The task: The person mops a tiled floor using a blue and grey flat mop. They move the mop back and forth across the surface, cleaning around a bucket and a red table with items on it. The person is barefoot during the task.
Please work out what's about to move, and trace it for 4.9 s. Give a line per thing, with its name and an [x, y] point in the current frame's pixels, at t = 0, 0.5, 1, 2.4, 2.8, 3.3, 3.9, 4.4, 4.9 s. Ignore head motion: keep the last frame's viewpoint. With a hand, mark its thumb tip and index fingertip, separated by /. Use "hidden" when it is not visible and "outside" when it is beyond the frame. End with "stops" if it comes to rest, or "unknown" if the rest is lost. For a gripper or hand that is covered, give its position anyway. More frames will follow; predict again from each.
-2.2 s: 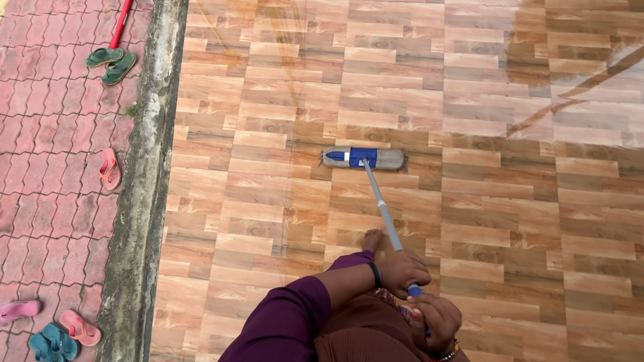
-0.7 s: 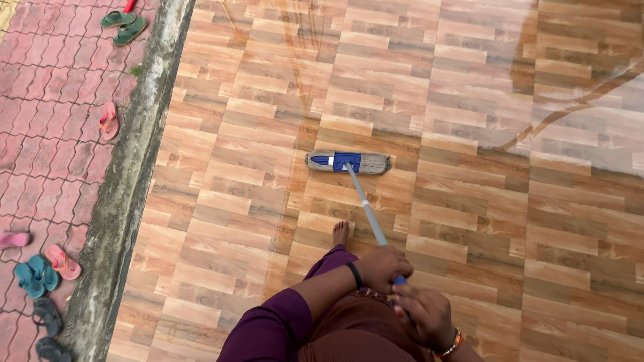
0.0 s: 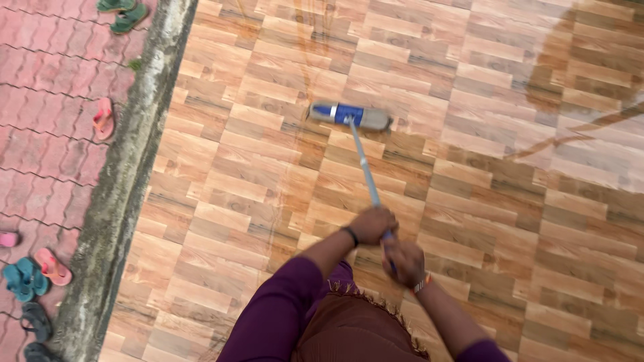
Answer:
blue and grey flat mop: [350, 118] [343, 60] [356, 214] [306, 107] [336, 199] outside [303, 258] [269, 146] [311, 280]
left hand: [390, 236]/[392, 232] [363, 178]/[367, 170] [421, 333]/[417, 322] [354, 233]/[349, 216] [400, 311]/[391, 299] outside [398, 314]/[391, 316] [354, 249]/[355, 240] [422, 358]/[407, 347]
right hand: [382, 256]/[386, 254] [360, 200]/[360, 186] outside/[420, 361] [348, 255]/[347, 250] [400, 350]/[397, 341] outside outside [351, 281]/[352, 270] outside

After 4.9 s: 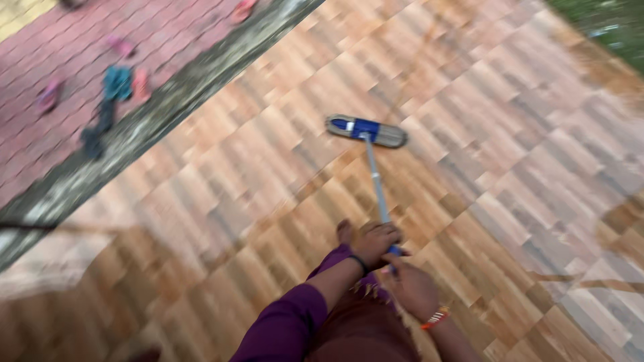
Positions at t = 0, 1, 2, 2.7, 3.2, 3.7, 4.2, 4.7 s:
blue and grey flat mop: [366, 132] [357, 107] [355, 131] [336, 205] [286, 92] [287, 104] [353, 228] [334, 203]
left hand: [406, 256]/[398, 243] [410, 210]/[406, 208] [404, 259]/[392, 252] [452, 306]/[437, 308] [357, 192]/[347, 189] [347, 229]/[345, 218] [450, 313]/[440, 301] [452, 296]/[427, 296]
right hand: [386, 271]/[388, 258] [401, 222]/[395, 216] [393, 281]/[391, 265] [449, 340]/[435, 325] [344, 211]/[341, 204] [344, 250]/[345, 244] [460, 348]/[453, 336] [449, 326]/[441, 320]

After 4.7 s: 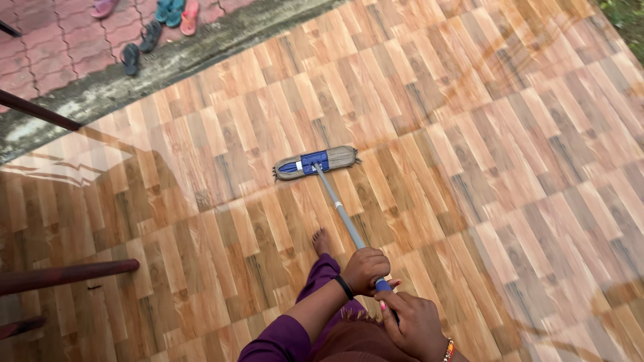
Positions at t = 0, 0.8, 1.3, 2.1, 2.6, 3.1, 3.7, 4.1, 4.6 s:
blue and grey flat mop: [316, 164] [262, 54] [303, 158] [283, 150] [227, 70] [251, 110] [313, 225] [258, 186] [154, 111]
left hand: [399, 283]/[376, 276] [309, 191]/[316, 178] [387, 273]/[389, 260] [378, 240]/[376, 230] [301, 166]/[304, 153] [342, 204]/[342, 194] [437, 258]/[426, 250] [373, 211]/[364, 212] [251, 166]/[249, 164]
right hand: [384, 306]/[379, 298] [306, 199]/[308, 193] [394, 301]/[393, 294] [380, 259]/[375, 254] [298, 173]/[300, 167] [347, 222]/[348, 218] [451, 277]/[448, 277] [374, 228]/[375, 233] [246, 181]/[250, 181]

